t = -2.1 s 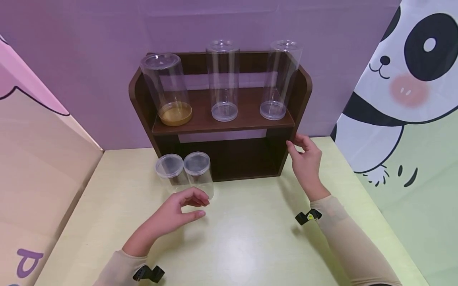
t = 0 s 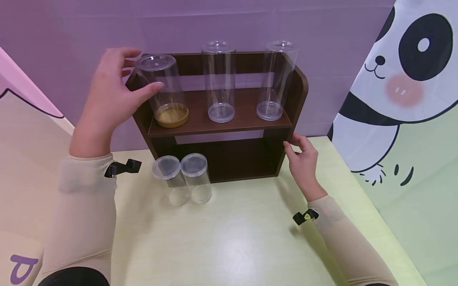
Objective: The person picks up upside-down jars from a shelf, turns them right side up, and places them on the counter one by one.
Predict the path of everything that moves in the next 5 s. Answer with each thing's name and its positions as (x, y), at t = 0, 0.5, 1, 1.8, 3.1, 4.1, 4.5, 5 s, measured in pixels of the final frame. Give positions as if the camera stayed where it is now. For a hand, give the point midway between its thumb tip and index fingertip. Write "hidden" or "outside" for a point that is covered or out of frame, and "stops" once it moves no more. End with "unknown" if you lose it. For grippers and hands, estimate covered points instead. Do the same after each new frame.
clear jar with tan lid: (164, 91) (164, 92) (168, 95) (184, 113) (217, 158) (230, 185) (228, 181) (231, 179)
left hand: (147, 71) (153, 67) (161, 70) (178, 91) (213, 141) (227, 173) (224, 170) (225, 167)
right hand: (278, 139) (278, 139) (278, 140) (278, 140) (278, 139) (278, 139) (259, 162) (228, 192)

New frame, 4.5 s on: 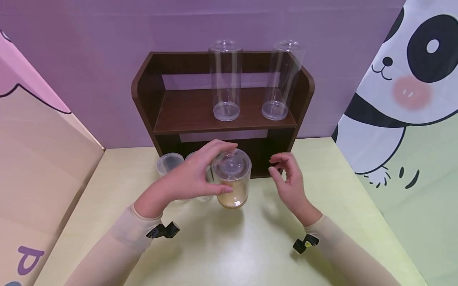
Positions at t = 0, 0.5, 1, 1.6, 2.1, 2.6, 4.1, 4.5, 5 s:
clear jar with tan lid: (232, 180) (235, 177) (233, 178) (227, 173) (235, 169) (238, 166) (248, 174) (247, 177) (247, 179)
left hand: (229, 168) (230, 165) (225, 166) (209, 168) (205, 172) (207, 172) (235, 191) (239, 193) (235, 194)
right hand: (263, 161) (232, 191) (231, 190) (244, 179) (253, 162) (256, 157) (252, 153) (246, 157) (245, 159)

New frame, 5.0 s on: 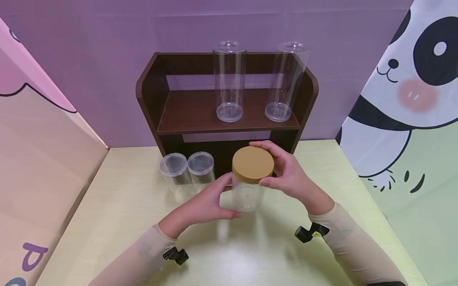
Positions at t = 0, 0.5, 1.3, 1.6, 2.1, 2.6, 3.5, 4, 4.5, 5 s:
clear jar with tan lid: (250, 180) (252, 175) (237, 174) (234, 172) (231, 175) (229, 178) stops
left hand: (237, 195) (221, 205) (215, 210) stops
right hand: (247, 160) (250, 158) (232, 160) (229, 159) (226, 162) (225, 165) (224, 168) (224, 168) (227, 166) (249, 155)

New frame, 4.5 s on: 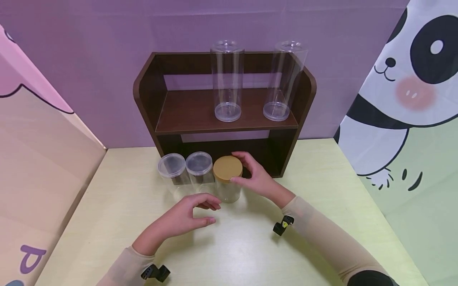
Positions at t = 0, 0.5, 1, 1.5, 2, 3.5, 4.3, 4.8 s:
left hand: (213, 211) (214, 210) (214, 209) (215, 209) (217, 209) (222, 156) (215, 97) (220, 99)
right hand: (226, 166) (248, 155) (279, 142) (294, 128) (289, 120) stops

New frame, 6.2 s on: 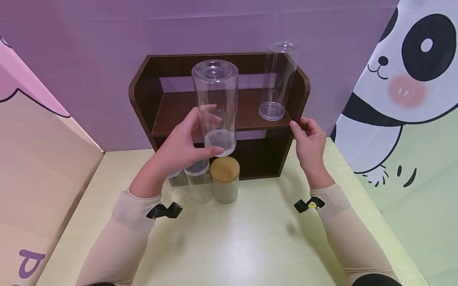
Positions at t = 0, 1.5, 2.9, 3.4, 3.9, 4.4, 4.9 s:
tall clear jar with clear lid: (217, 109) (227, 164) (231, 185) (235, 191) (236, 194) (241, 187) (237, 178)
left hand: (214, 130) (221, 178) (224, 197) (227, 202) (228, 205) (225, 204) (204, 186)
right hand: (285, 122) (285, 123) (256, 148) (229, 170) (229, 174) (240, 167) (257, 165)

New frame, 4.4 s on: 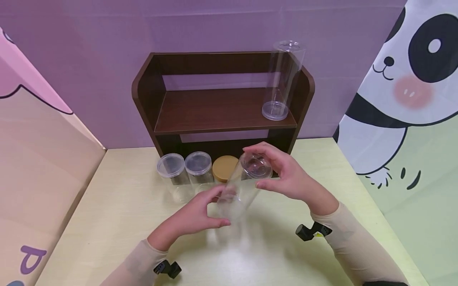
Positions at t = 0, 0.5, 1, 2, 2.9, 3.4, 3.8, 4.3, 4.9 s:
tall clear jar with clear lid: (243, 187) (239, 177) (232, 173) (224, 187) (230, 190) (231, 192) (232, 192) (247, 183) (257, 168)
left hand: (227, 204) (207, 185) (193, 173) (208, 166) (222, 169) (225, 173) (225, 173) (206, 170) (175, 165)
right hand: (243, 167) (260, 164) (255, 170) (227, 203) (223, 203) (228, 189) (228, 188) (243, 182) (252, 167)

